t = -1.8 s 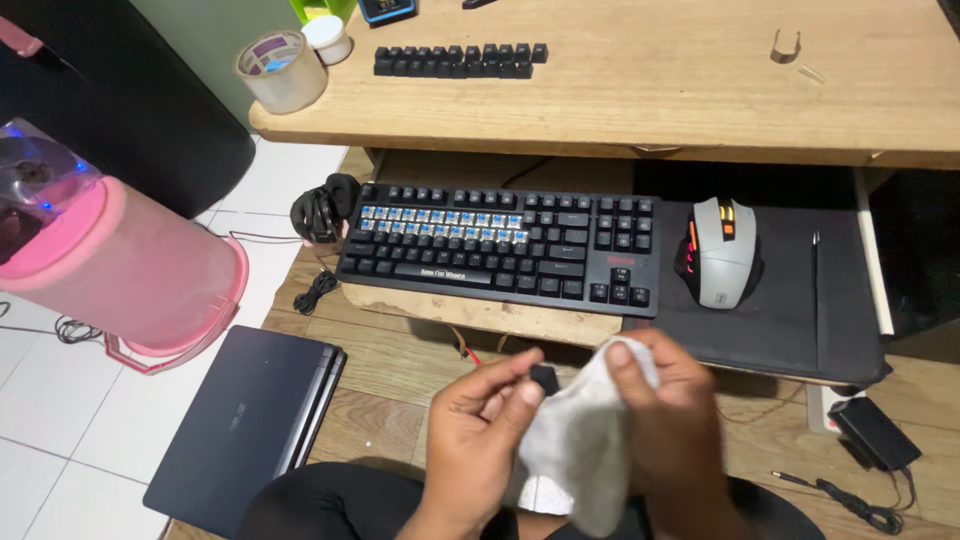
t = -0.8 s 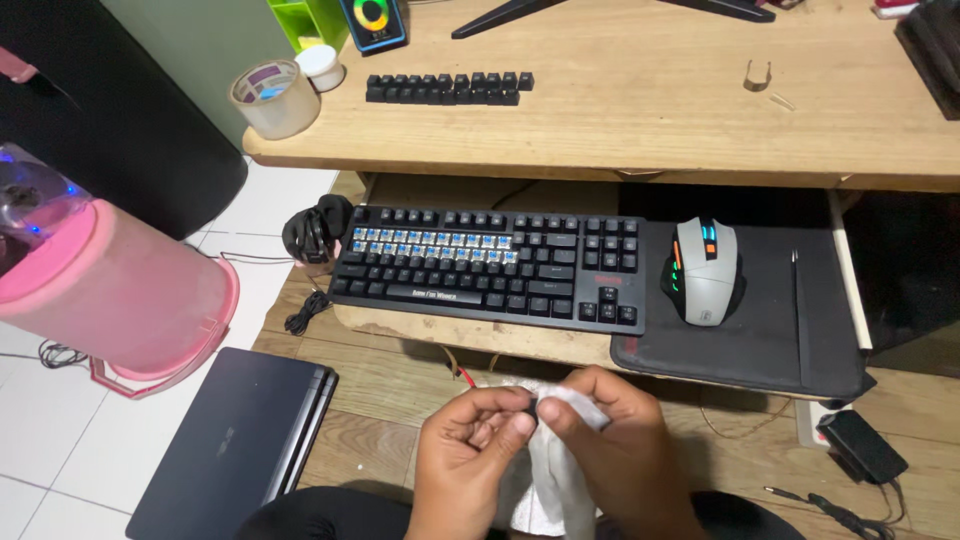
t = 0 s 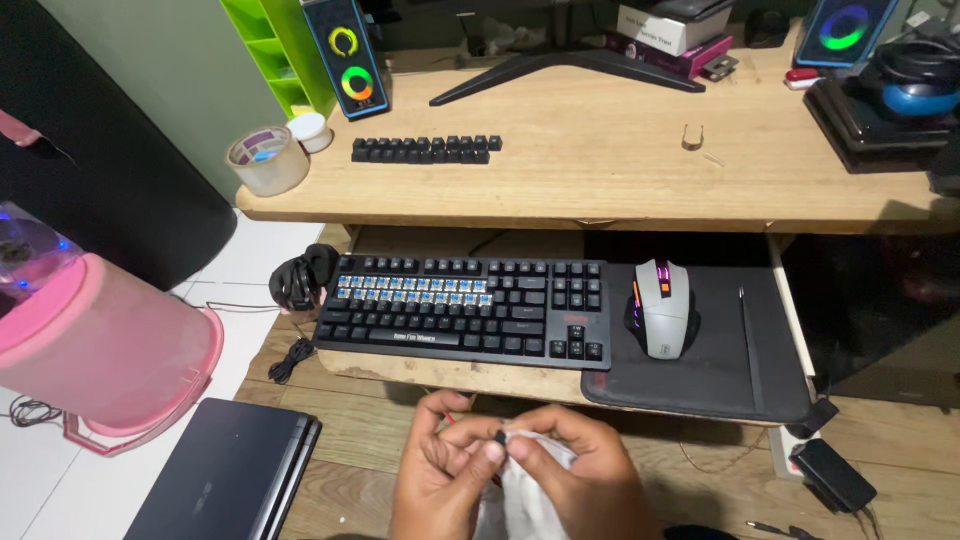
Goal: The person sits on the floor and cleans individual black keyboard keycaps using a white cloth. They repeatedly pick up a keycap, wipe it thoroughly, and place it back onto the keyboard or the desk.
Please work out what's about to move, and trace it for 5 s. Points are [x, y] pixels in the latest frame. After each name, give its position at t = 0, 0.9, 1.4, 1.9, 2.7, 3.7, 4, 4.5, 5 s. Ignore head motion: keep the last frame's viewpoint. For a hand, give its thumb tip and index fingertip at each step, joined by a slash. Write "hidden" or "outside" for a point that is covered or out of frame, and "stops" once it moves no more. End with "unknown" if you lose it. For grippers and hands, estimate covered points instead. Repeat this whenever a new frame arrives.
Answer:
white cloth: [531, 488] [549, 492] [545, 492] [536, 477] [548, 482] [507, 467] [493, 443] [499, 436] [505, 435]
black keycap: [499, 438] [507, 433] [516, 443] [515, 439] [516, 426] [483, 414] [464, 361] hidden hidden
left hand: [497, 448]/[469, 404] [498, 453]/[498, 429] [513, 457]/[492, 398] [520, 458]/[500, 404] [510, 446]/[504, 414] [482, 434]/[475, 399] [456, 373]/[458, 354] [472, 296]/[474, 284] [474, 300]/[475, 291]
right hand: [516, 449]/[514, 441] [551, 436]/[542, 427] [533, 444]/[531, 438] [531, 430]/[540, 439] [540, 432]/[535, 417] [515, 442]/[500, 423] [507, 434]/[492, 413] [504, 428]/[492, 410] [505, 422]/[495, 405]

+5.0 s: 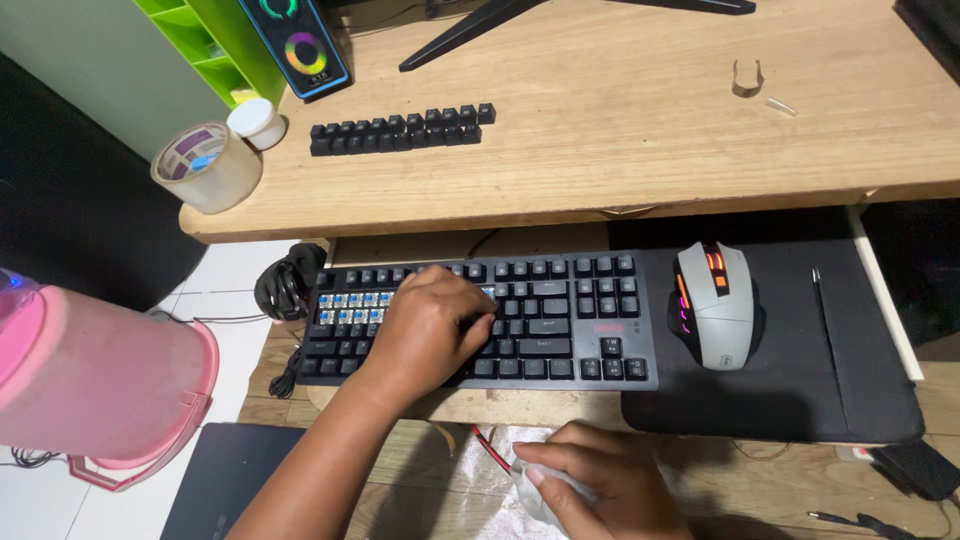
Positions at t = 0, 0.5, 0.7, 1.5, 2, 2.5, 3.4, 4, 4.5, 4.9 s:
white cloth: [540, 495] [534, 491] [530, 487] [560, 489] [521, 432] [502, 361] [579, 470] [619, 428] [671, 424] [653, 425]
black keycap: [471, 133] [471, 133] [471, 133] [471, 133] [471, 133] [471, 133] [471, 133] [471, 133] [478, 180] [485, 224]
left hand: [486, 323]/[485, 312] [488, 345]/[491, 312] [496, 346]/[499, 310] [540, 459]/[534, 447] [494, 387]/[492, 373] [500, 309]/[464, 310] [557, 493]/[553, 461] [464, 241]/[453, 219] [479, 152]/[479, 137] [488, 239]/[508, 220]
right hand: [538, 478]/[524, 456] [531, 480]/[519, 454] [532, 474]/[516, 450] [563, 466]/[562, 439] [557, 438]/[566, 397] [556, 439]/[552, 404] [599, 461]/[575, 423] [627, 413]/[622, 382] [683, 366]/[659, 348] [684, 371]/[677, 348]

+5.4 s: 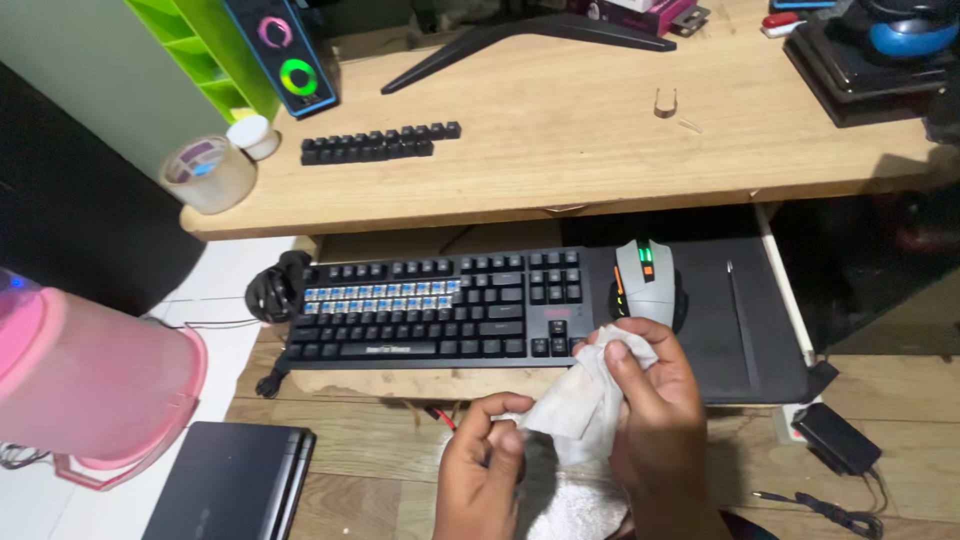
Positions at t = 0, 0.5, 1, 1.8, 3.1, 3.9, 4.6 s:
white cloth: [585, 397] [531, 484] [552, 451] [518, 478] [497, 515] [484, 517] [470, 507]
black keycap: [453, 336] [465, 474] [443, 440] [499, 427] [491, 466] [487, 456] [483, 435]
left hand: [515, 428]/[525, 410] [498, 450]/[495, 441] [411, 427]/[444, 435] [494, 445]/[476, 411] [475, 475]/[461, 471] [477, 469]/[464, 467] [455, 442]/[456, 453]
right hand: [616, 348]/[618, 327] [515, 468]/[505, 433] [553, 414]/[541, 394] [519, 430]/[508, 401] [523, 471]/[515, 457] [499, 488]/[479, 468] [479, 480]/[468, 470]

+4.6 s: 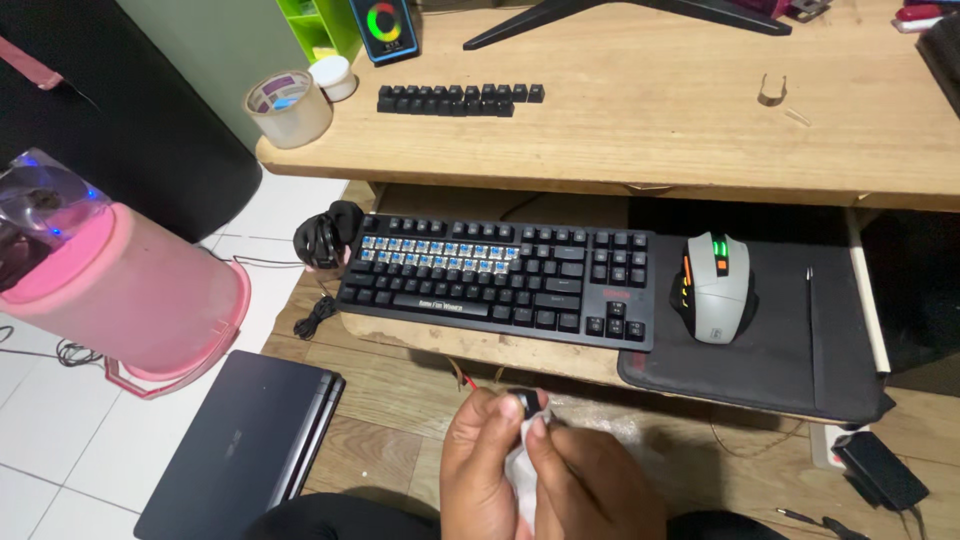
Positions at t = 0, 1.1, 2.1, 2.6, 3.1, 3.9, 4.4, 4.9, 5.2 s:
white cloth: [523, 468] [548, 463] [528, 454] [541, 456] [530, 462] [549, 463] [550, 468] [553, 465] [561, 490]
black keycap: [528, 402] [511, 395] [519, 380] [540, 390] [525, 382] [547, 414] [546, 416] [541, 408] [530, 402]
left hand: [505, 403]/[505, 414] [497, 398]/[500, 384] [510, 390]/[502, 398] [533, 398]/[534, 391] [515, 387]/[518, 386] [537, 424]/[535, 405] [536, 434]/[528, 400] [530, 428]/[520, 396] [519, 423]/[510, 394]
right hand: [534, 443]/[527, 431] [569, 439]/[563, 409] [552, 435]/[533, 408] [561, 426]/[554, 399] [552, 435]/[539, 412] [561, 434]/[574, 405] [561, 442]/[569, 415] [572, 445]/[564, 423] [593, 511]/[579, 495]

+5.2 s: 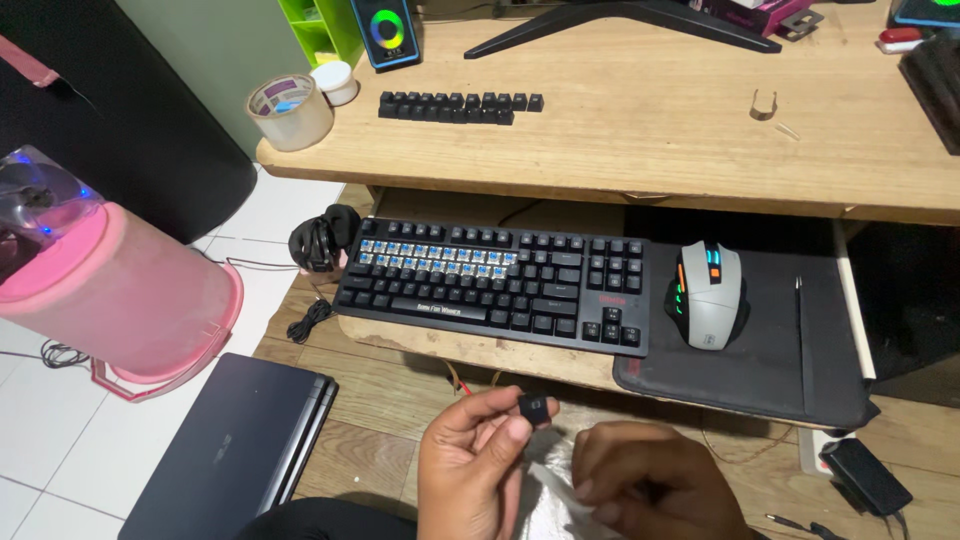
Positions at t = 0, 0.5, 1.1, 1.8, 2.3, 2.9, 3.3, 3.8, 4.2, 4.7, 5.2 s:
white cloth: [567, 495] [572, 471] [559, 474] [603, 441] [563, 467] [537, 444] [604, 432] [679, 425] [690, 414] [625, 425] [488, 269]
black keycap: [534, 408] [553, 414] [545, 419] [527, 405] [533, 422] [515, 418] [485, 365] [493, 326] [499, 298] [506, 267] hidden
left hand: [524, 429]/[515, 401] [541, 436]/[538, 413] [534, 436]/[536, 420] [510, 413]/[520, 406] [525, 437]/[532, 416] [514, 438]/[503, 408] [486, 376]/[488, 353] [493, 271]/[494, 264] [492, 275]/[496, 265] [502, 298]/[499, 272] [512, 411]/[519, 386]
right hand: [599, 515]/[585, 500] [565, 431]/[557, 399] [561, 424]/[551, 406] [627, 383]/[608, 376] [555, 423]/[544, 418] [544, 411]/[541, 400] [634, 407]/[626, 385] [721, 397]/[701, 389] [726, 391]/[717, 366] [649, 389]/[647, 378] [481, 250]/[490, 244]

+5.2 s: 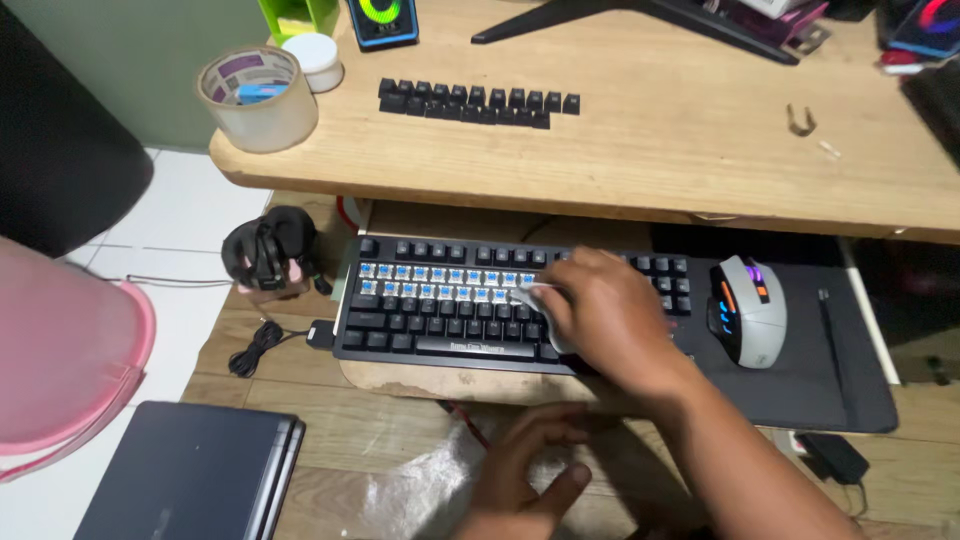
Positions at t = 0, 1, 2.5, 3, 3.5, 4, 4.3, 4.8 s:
white cloth: [546, 312] outside outside outside [688, 461] [671, 444] [652, 441] [776, 467]
black keycap: [540, 120] [540, 120] [540, 120] [540, 120] [540, 120] [540, 120] [583, 176] [702, 330]
left hand: [586, 480]/[583, 446] outside/[595, 530] outside outside/[582, 525] [635, 318]/[609, 319] [589, 159]/[591, 140] [588, 147]/[586, 138] [755, 357]/[729, 291]
right hand: [538, 291]/[544, 282] outside/[626, 531] outside [607, 512]/[597, 480] [695, 434]/[694, 420] [671, 433]/[663, 426] [657, 435]/[649, 432] [779, 373]/[738, 380]

